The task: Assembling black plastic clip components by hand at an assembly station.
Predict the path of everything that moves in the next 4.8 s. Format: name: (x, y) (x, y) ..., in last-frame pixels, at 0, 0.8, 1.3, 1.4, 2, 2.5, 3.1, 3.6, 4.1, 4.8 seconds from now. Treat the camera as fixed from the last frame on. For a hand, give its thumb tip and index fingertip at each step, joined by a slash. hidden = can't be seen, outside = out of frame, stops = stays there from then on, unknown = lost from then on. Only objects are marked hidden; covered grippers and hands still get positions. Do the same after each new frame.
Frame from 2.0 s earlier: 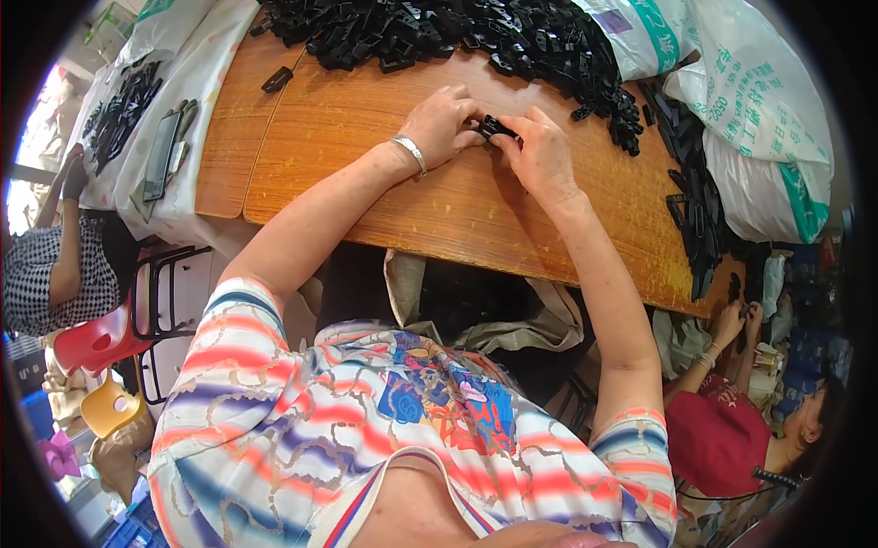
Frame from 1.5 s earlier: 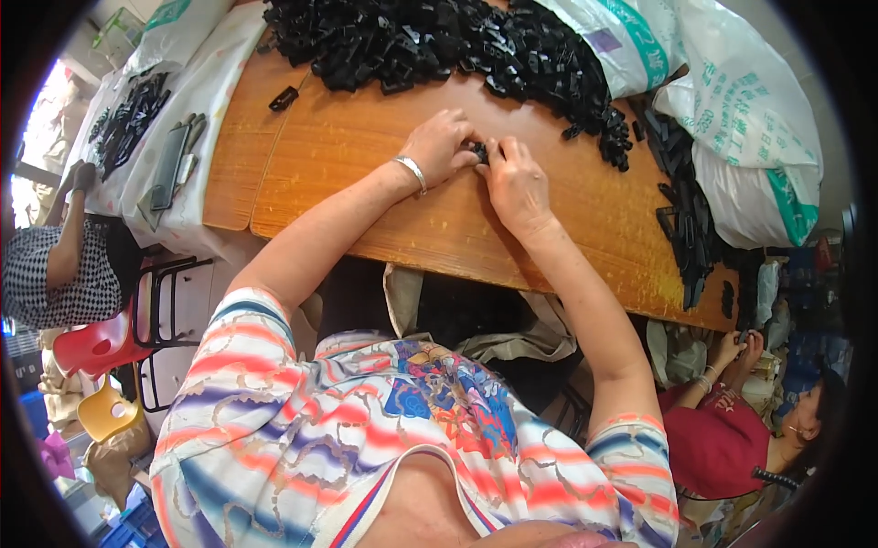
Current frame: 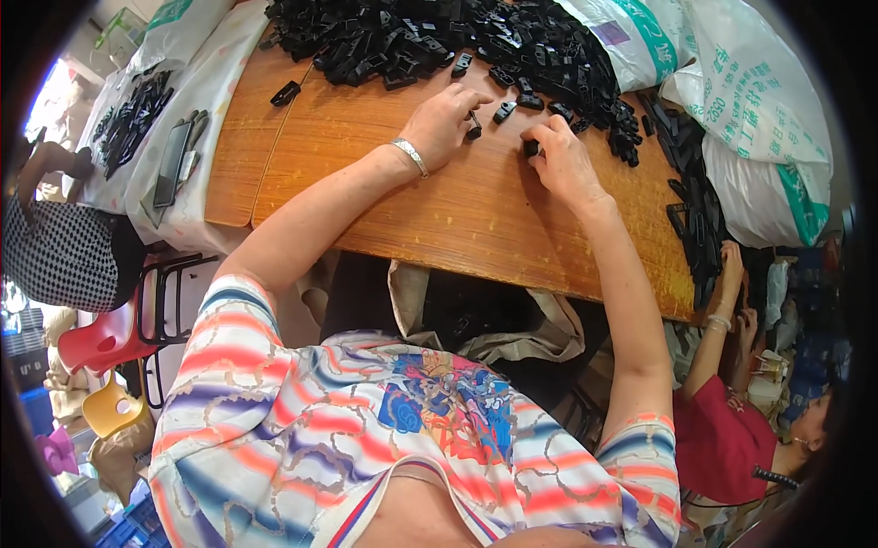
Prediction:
black plastic clip housing: (473, 129) (475, 148) (471, 153) (470, 151) (467, 151) (462, 146) (469, 296) hidden hidden hidden
black plastic clip insert: (531, 147) (531, 181) (502, 156) (490, 148) (479, 152) (468, 149) hidden hidden hidden hidden
black plastic clip housing: (505, 111) (505, 111) (505, 111) (505, 111) (505, 111) (505, 111) (505, 111) (505, 111) (478, 164) (487, 167)
black plastic clip insert: (531, 101) (531, 101) (531, 101) (531, 101) (531, 101) (531, 101) (531, 101) (531, 101) (518, 142) (533, 168)
left hand: (467, 118)/(490, 97) (465, 139)/(476, 130) (462, 158)/(460, 138) (461, 160)/(459, 137) (464, 161)/(462, 143) (460, 154)/(455, 138) (425, 89)/(432, 57) (450, 129)/(467, 111) (465, 156)/(476, 152) (489, 176)/(494, 150)
right hand: (533, 153)/(528, 137) (530, 191)/(540, 178) (504, 167)/(504, 151) (492, 157)/(490, 141) (484, 158)/(480, 145) (479, 161)/(474, 140) (479, 308)/(480, 286) (528, 169)/(523, 157) (522, 143)/(520, 129) (523, 172)/(526, 155)

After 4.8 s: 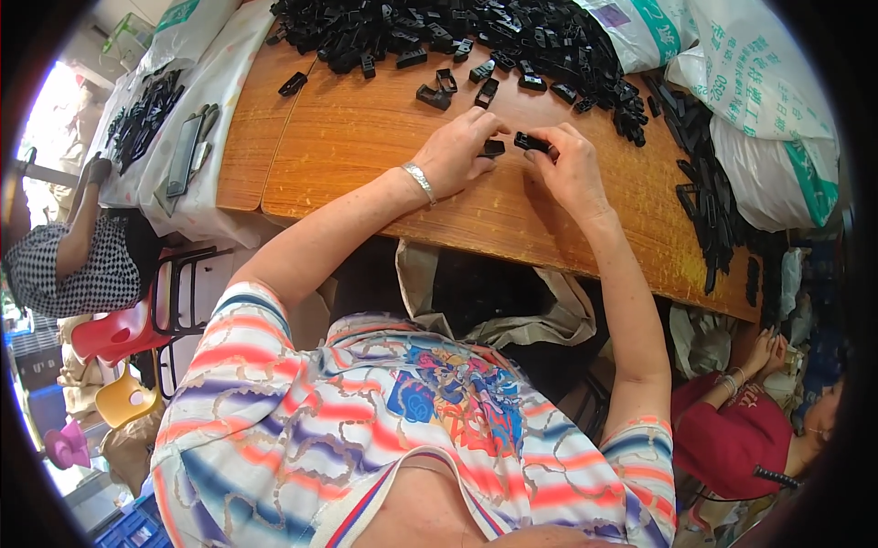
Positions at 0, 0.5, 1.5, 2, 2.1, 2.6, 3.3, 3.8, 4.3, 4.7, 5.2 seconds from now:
black plastic clip insert: (532, 142) (484, 143) hidden hidden hidden hidden hidden hidden hidden hidden hidden
black plastic clip housing: (434, 97) (434, 97) (449, 115) (478, 146) (474, 148) (475, 143) (466, 141) (460, 298) hidden hidden hidden
black plastic clip insert: (532, 84) (532, 84) (532, 84) (524, 95) (519, 113) (524, 129) (472, 144) hidden hidden hidden hidden
black plastic clip housing: (446, 81) (446, 81) (446, 81) (446, 81) (446, 81) (446, 81) (446, 81) (443, 84) (490, 146) (489, 144) (484, 140)
black plastic clip insert: hidden hidden hidden hidden hidden hidden hidden hidden hidden (542, 128) (507, 135)
left hand: (493, 158)/(497, 131) (472, 157)/(467, 139) (443, 121)/(439, 107) (460, 153)/(465, 148) (460, 154)/(464, 150) (457, 144)/(458, 124) (460, 146)/(458, 129) (438, 88)/(451, 72) (485, 155)/(489, 135) (481, 152)/(484, 130) (480, 150)/(479, 130)
right hand: (528, 154)/(530, 136) (490, 154)/(490, 137) (537, 156)/(534, 147) (530, 100)/(526, 86) (529, 113)/(520, 107) (526, 133)/(532, 121) (483, 158)/(485, 137) (505, 245)/(509, 226) (557, 91)/(559, 81) (544, 122)/(545, 112) (517, 146)/(512, 127)

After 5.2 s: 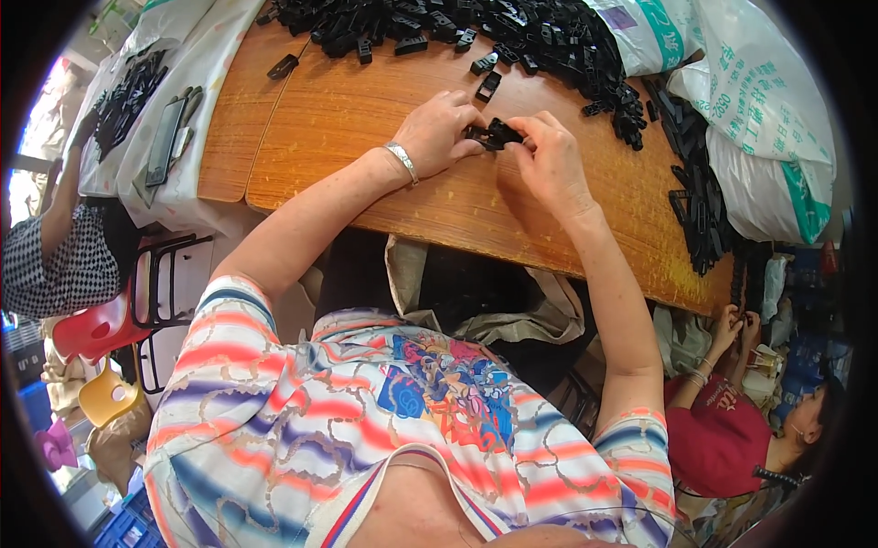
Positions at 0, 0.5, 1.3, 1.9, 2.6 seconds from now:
black plastic clip housing: (483, 136) (481, 136) (480, 137) (492, 206) (492, 206)
black plastic clip insert: (506, 132) (497, 138) (487, 141) hidden hidden
black plastic clip housing: (488, 86) (488, 86) (488, 86) (490, 81) (495, 112)
black plastic clip insert: (594, 108) (594, 108) (594, 108) (594, 108) (516, 108)
left hand: (477, 145)/(478, 124) (480, 146)/(478, 128) (481, 147)/(479, 127) (493, 109)/(482, 88) (488, 118)/(486, 101)
right hand: (516, 143)/(512, 123) (503, 147)/(499, 136) (502, 150)/(493, 131) (581, 138)/(579, 127) (512, 118)/(518, 103)

